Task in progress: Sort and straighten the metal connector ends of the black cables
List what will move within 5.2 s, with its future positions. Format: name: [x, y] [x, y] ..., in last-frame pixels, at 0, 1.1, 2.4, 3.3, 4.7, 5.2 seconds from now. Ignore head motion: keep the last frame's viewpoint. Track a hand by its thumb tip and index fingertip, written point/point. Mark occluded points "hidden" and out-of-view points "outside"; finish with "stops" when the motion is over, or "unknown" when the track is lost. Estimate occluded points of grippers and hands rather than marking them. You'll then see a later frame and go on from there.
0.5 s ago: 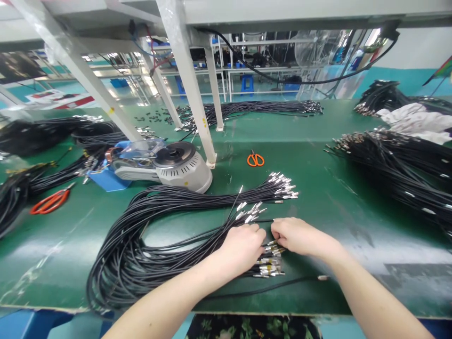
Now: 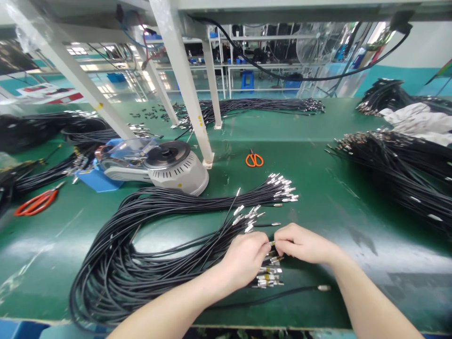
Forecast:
left hand: [268, 242]/[266, 254] [260, 238]/[260, 238] [264, 242]/[259, 250] [272, 249]/[263, 259] [266, 237]/[258, 249] [272, 254]/[263, 263]
right hand: [277, 244]/[283, 258] [278, 250]/[275, 252] [281, 261]/[279, 261] [284, 252]/[286, 263] [281, 251]/[285, 258] [282, 249]/[286, 259]

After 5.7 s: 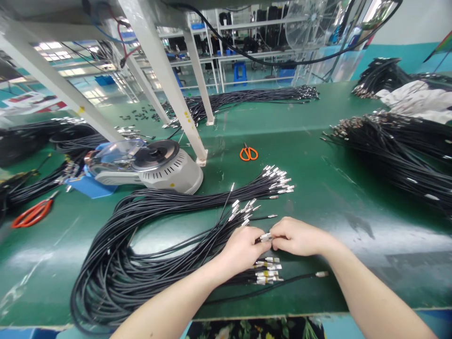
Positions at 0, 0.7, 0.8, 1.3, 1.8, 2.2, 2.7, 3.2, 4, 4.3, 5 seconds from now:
bundle of black cables with metal connectors: [145, 270] [140, 279] [140, 279] [140, 274] [141, 272] [143, 271] [143, 272] [144, 270] [143, 276] [142, 280] [140, 273]
left hand: [268, 243]/[261, 254] [261, 226]/[256, 234] [261, 226]/[256, 231] [266, 231]/[258, 231] [265, 233]/[255, 236] [268, 235]/[256, 236] [268, 231]/[254, 237] [267, 231]/[255, 238] [250, 228]/[252, 226] [251, 228]/[253, 223] [264, 230]/[256, 238]
right hand: [275, 242]/[280, 252] [269, 261]/[273, 262] [269, 256]/[273, 259] [264, 225]/[266, 234] [265, 226]/[274, 236] [265, 228]/[275, 238] [264, 228]/[275, 238] [265, 228]/[273, 239] [268, 246]/[271, 256] [265, 241]/[269, 249] [265, 226]/[274, 239]

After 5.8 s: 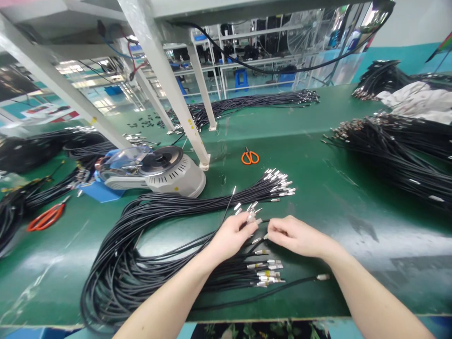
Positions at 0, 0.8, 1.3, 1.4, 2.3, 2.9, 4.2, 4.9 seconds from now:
bundle of black cables with metal connectors: [148, 271] [144, 276] [146, 271] [145, 272] [141, 280] [145, 273] [146, 277] [152, 273]
left hand: [257, 225]/[251, 232] [258, 243]/[259, 255] [259, 239]/[260, 252] [259, 238]/[260, 251] [231, 216]/[234, 204] [245, 251]/[245, 261] [225, 216]/[228, 213] [270, 249]/[268, 257]
right hand: [269, 236]/[276, 243] [266, 240]/[274, 253] [263, 239]/[269, 251] [262, 239]/[268, 251] [258, 257]/[263, 268] [258, 248]/[266, 259] [280, 265]/[279, 266] [281, 248]/[290, 260]

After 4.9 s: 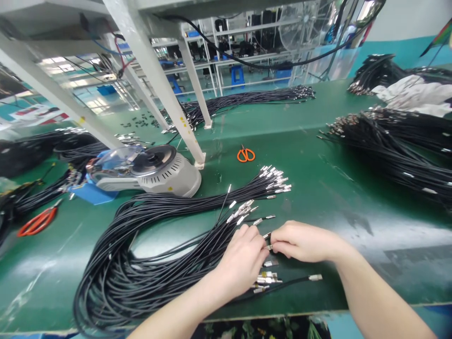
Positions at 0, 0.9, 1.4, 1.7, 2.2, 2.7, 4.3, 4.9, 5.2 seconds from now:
bundle of black cables with metal connectors: [144, 275] [141, 275] [142, 276] [143, 273] [129, 278] [77, 297] hidden [36, 298] [102, 280]
small piece of yellow tape: hidden hidden hidden hidden hidden hidden hidden [131, 214] [205, 212]
left hand: [265, 247]/[263, 254] [251, 222]/[254, 223] [264, 244]/[263, 253] [257, 245]/[257, 255] [227, 252]/[222, 265] [192, 210]/[205, 216] unknown
right hand: [276, 245]/[285, 257] [280, 255]/[276, 257] [272, 243]/[274, 248] [269, 240]/[273, 249] [262, 229]/[269, 242] [190, 196]/[207, 208] [110, 169]/[115, 173] [119, 216]/[144, 236] [202, 209]/[219, 224]

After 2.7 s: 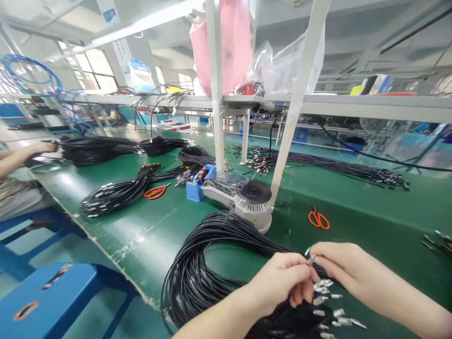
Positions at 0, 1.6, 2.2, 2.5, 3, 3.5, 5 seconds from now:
bundle of black cables with metal connectors: [205, 287] hidden [189, 268] [205, 280] [214, 284] stops
small piece of yellow tape: hidden hidden [274, 246] [307, 274] stops
right hand: [314, 255]/[323, 275] [229, 189]/[229, 192] [270, 244]/[280, 272] [311, 271]/[325, 300] [310, 271]/[316, 296] stops

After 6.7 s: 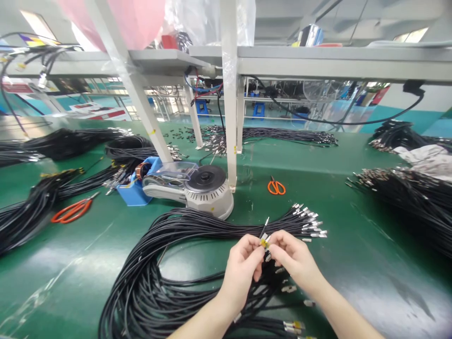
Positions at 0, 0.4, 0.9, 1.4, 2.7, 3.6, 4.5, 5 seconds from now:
bundle of black cables with metal connectors: [166, 297] [167, 295] [169, 296] [171, 293] [162, 309] [189, 312] [195, 298] [198, 301]
small piece of yellow tape: [263, 243] [265, 243] [266, 246] [269, 247] [296, 261] [305, 283] hidden hidden
left hand: [264, 244]/[262, 250] [266, 245]/[261, 253] [266, 245]/[264, 255] [267, 245]/[265, 257] [248, 309]/[249, 302] [302, 291]/[299, 296] [301, 279]/[301, 297] [291, 258]/[290, 269]
right hand: [270, 245]/[270, 249] [270, 242]/[272, 251] [269, 243]/[270, 253] [276, 245]/[266, 238] [298, 256]/[299, 264] [310, 276]/[311, 289] [308, 277]/[311, 293] [312, 297]/[311, 304]

